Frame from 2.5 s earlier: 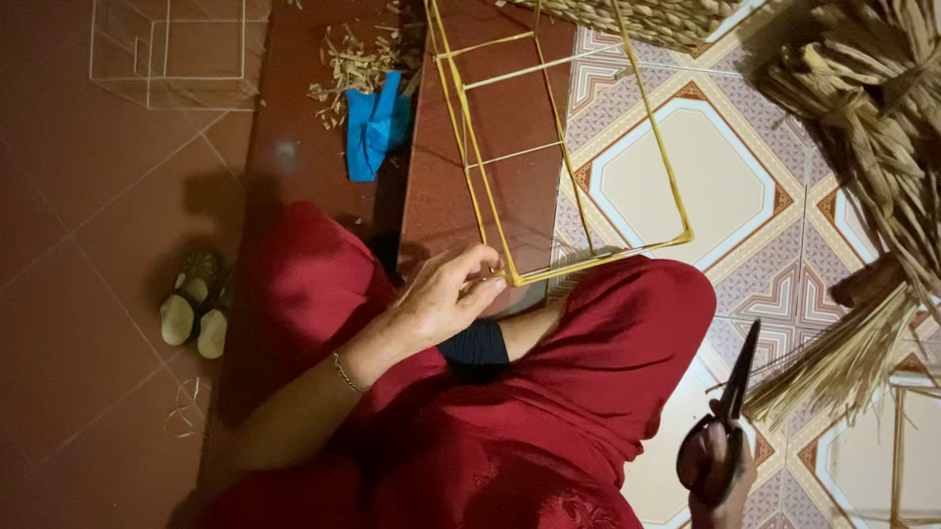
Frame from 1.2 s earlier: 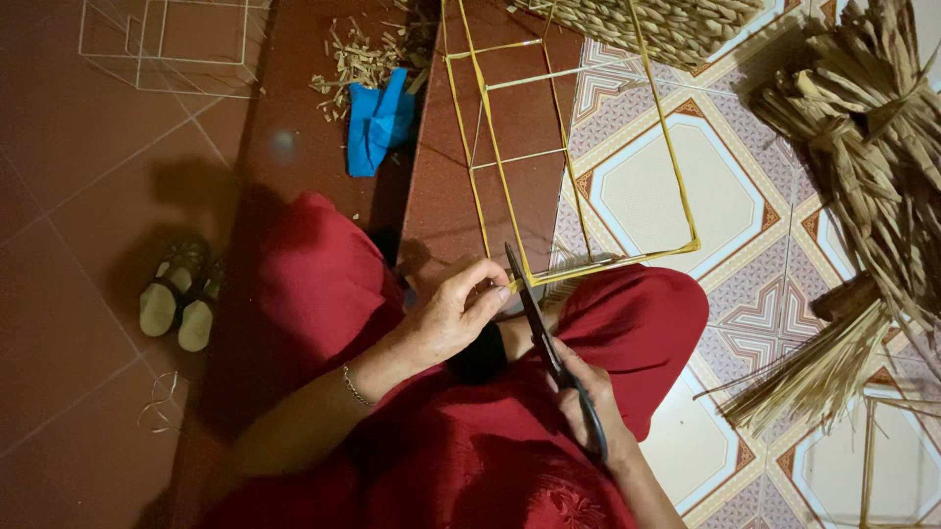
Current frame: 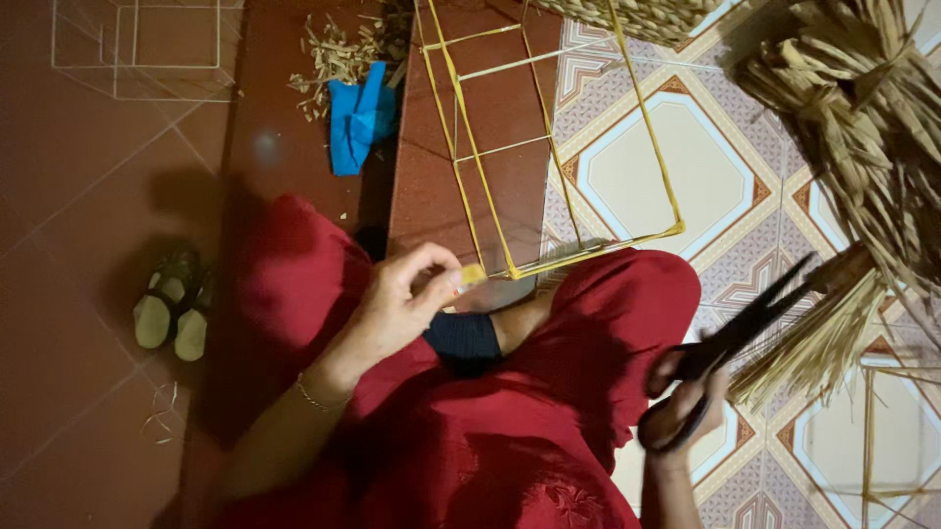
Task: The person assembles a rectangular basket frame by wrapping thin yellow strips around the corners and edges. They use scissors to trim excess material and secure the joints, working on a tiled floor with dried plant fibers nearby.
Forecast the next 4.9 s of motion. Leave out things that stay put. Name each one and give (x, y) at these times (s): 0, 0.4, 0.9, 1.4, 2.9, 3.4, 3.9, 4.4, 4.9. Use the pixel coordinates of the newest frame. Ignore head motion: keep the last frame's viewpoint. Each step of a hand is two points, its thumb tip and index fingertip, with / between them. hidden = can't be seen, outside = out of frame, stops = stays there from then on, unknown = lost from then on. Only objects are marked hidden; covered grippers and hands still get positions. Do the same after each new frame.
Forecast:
black scissors: (713, 353) (690, 387) (685, 346) stops
roll of yellow tape: (453, 282) (451, 250) (480, 245) (498, 258) hidden hidden hidden (392, 122) (391, 129)
yellow-taped wire basket frame: (538, 125) (538, 125) (538, 125) (538, 125) (545, 90) stops
left hand: (458, 276)/(457, 272) (446, 237)/(445, 230) (482, 231)/(484, 224) (496, 255)/(498, 247) (462, 84)/(427, 83) (472, 80)/(440, 77) (464, 85)/(461, 83) (474, 78)/(470, 73) (477, 79)/(478, 79)
right hand: (691, 386)/(689, 342) (672, 393)/(708, 382) (689, 316)/(693, 307) (523, 253)/(531, 240) (617, 39)/(621, 38) (618, 32)/(622, 37) (612, 35)/(609, 26) (626, 42)/(614, 46) (580, 48)/(579, 45)

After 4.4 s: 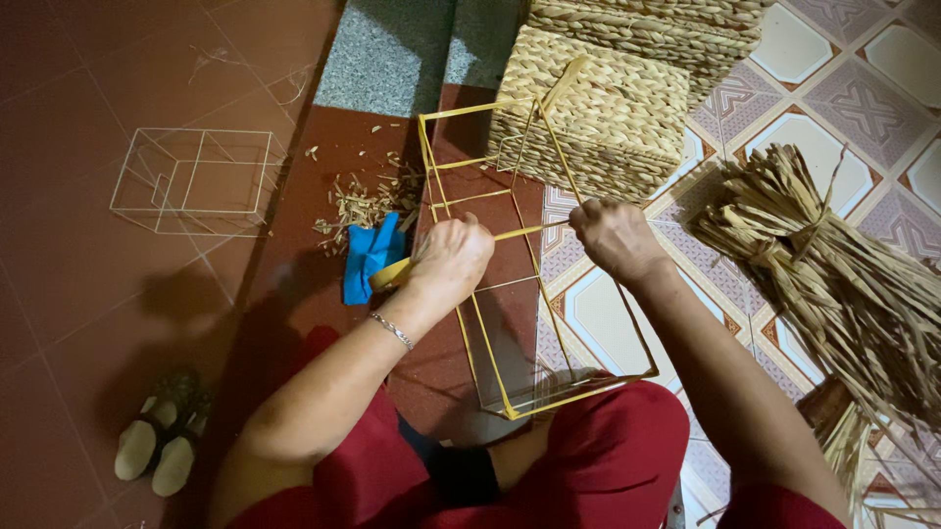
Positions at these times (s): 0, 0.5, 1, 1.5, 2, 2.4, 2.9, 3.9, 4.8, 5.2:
roll of yellow tape: (394, 275) (393, 280) (404, 283) (415, 285) (427, 288) (426, 284) (421, 297) (495, 247) (468, 260) (387, 257)
yellow-taped wire basket frame: (529, 257) (530, 258) (526, 257) (526, 256) (520, 252) (519, 250) (519, 251) (478, 257) (478, 272) (477, 269)
left hand: (468, 243)/(464, 238) (470, 244)/(471, 243) (477, 245)/(469, 247) (472, 246)/(477, 244) (445, 266)/(443, 259) (451, 261)/(442, 264) (454, 266)/(439, 265) (482, 233)/(494, 240) (493, 238)/(481, 253) (411, 237)/(395, 253)
right hand: (594, 219)/(584, 221) (556, 225)/(555, 222) (485, 243)/(491, 242) (485, 242)/(496, 246) (481, 245)/(485, 239) (470, 244)/(476, 242) (462, 241)/(477, 241) (554, 218)/(549, 224) (547, 252)/(551, 259) (554, 250)/(559, 257)

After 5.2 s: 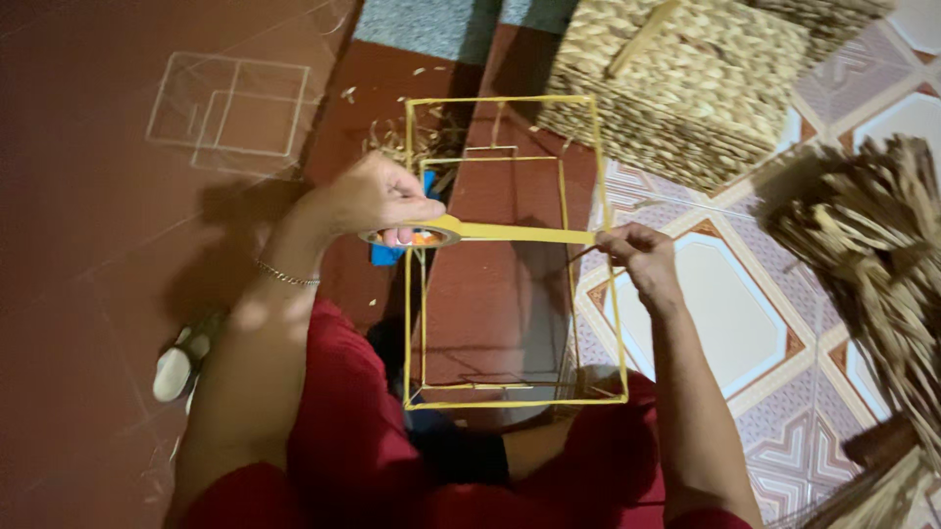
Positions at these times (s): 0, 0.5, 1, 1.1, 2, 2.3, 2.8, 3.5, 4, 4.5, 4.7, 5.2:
roll of yellow tape: (412, 232) (380, 249) (370, 247) (369, 247) (350, 243) (360, 250) hidden hidden hidden hidden hidden hidden
yellow-taped wire basket frame: (510, 253) (511, 250) (509, 252) (508, 251) (513, 250) (523, 256) (527, 259) stops
left hand: (439, 212)/(421, 227) (415, 239)/(379, 223) (408, 226)/(410, 218) (411, 228)/(410, 234) (436, 241)/(425, 237) (447, 252)/(437, 243) (448, 257)/(440, 245) (438, 258)/(429, 255) (436, 256)/(432, 255) (442, 265)/(434, 264) stops
right hand: (600, 235)/(605, 243) (607, 236)/(606, 241) (599, 236)/(614, 224) (597, 237)/(613, 223) (578, 239)/(571, 233) (513, 244)/(498, 242) (516, 253)/(509, 248) (615, 243)/(607, 234) (607, 246)/(614, 237) (613, 204)/(627, 217) (608, 189)/(622, 194) (605, 175)/(626, 195)

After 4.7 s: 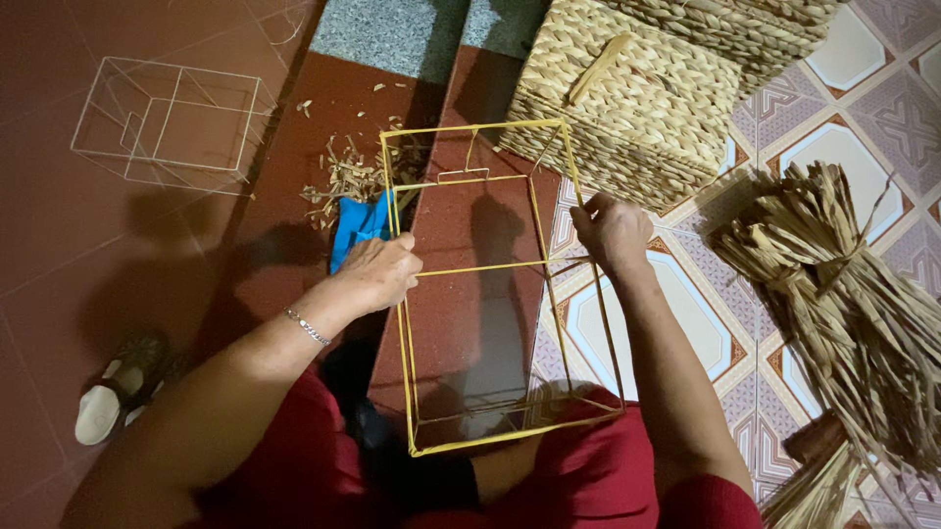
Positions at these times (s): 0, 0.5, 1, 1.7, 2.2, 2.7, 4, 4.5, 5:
roll of yellow tape: hidden hidden hidden hidden (357, 291) hidden (610, 215) (505, 231) (406, 221)
yellow-taped wire basket frame: (497, 287) (498, 283) (498, 274) (504, 264) (504, 264) (507, 264) (521, 245) (506, 254) (510, 244)
left hand: (413, 283)/(405, 283) (415, 281)/(405, 278) (415, 274)/(407, 271) (407, 266)/(400, 244) (403, 264)/(403, 260) (402, 263)/(404, 236) (608, 217)/(610, 221) (549, 202)/(530, 216) (456, 216)/(415, 181)
right hand: (573, 208)/(586, 212) (570, 195)/(589, 214) (544, 250)/(554, 231) (424, 261)/(437, 257) (424, 263)/(413, 254) (412, 261)/(421, 259) (604, 224)/(591, 217) (582, 230)/(593, 218) (587, 224)/(603, 214)

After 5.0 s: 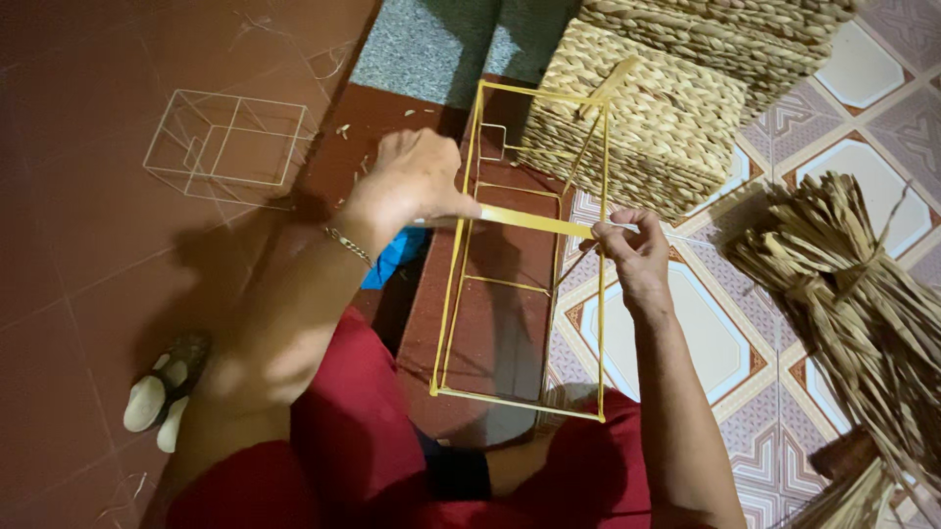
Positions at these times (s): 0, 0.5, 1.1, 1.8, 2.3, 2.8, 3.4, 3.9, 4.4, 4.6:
roll of yellow tape: (429, 219) (410, 219) (389, 218) (408, 241) (405, 249) (414, 274) (425, 304) (440, 282) (446, 260) (442, 266)
yellow-taped wire basket frame: (529, 250) (528, 250) (530, 249) (544, 255) (541, 256) (549, 256) (532, 277) (536, 246) stops
left hand: (475, 214)/(438, 184) (468, 222)/(437, 200) (480, 216)/(472, 214) (487, 237)/(488, 238) (492, 232)/(482, 237) (492, 241)/(480, 244) (474, 252)/(452, 256) (458, 242)/(465, 225) (471, 242)/(470, 227) (474, 237)/(462, 239)
right hand: (602, 228)/(618, 219) (598, 229)/(613, 221) (594, 236)/(604, 236) (615, 228)/(606, 226) (539, 239)/(534, 236) (614, 220)/(614, 222) (717, 375)/(718, 363) outside outside (711, 512)/(718, 511)

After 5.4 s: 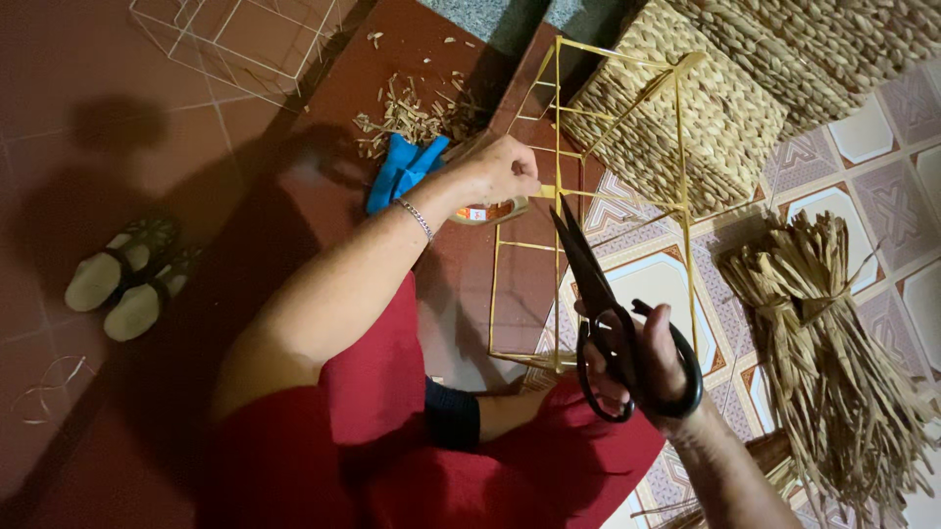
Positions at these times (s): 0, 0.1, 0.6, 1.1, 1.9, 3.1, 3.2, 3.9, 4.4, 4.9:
black scissors: (607, 316) (604, 303) (592, 271) (588, 288) (685, 511) outside stops
roll of yellow tape: (485, 207) (486, 208) (491, 218) (471, 221) (487, 224) (547, 450) (548, 454) (559, 444) (601, 429) (609, 429)
yellow-taped wire basket frame: (591, 213) (591, 213) (591, 213) (591, 213) (591, 213) (591, 213) (591, 213) (591, 213) (580, 254) (573, 249)
left hand: (535, 189)/(526, 184) (540, 189)/(530, 184) (537, 200)/(528, 194) (520, 210)/(512, 207) (538, 215)/(527, 207) (543, 455)/(551, 446) (543, 458)/(555, 447) (548, 487)/(575, 415) (587, 458)/(616, 417) (583, 455)/(609, 420)
right hand: (672, 313)/(580, 311) (666, 294)/(575, 297) (635, 248)/(561, 267) (637, 285)/(571, 307) (674, 486)/(686, 486) (554, 467)/(564, 447) (552, 465)/(562, 452) (611, 442)/(619, 447) (657, 398)/(663, 406) (651, 389)/(673, 383)

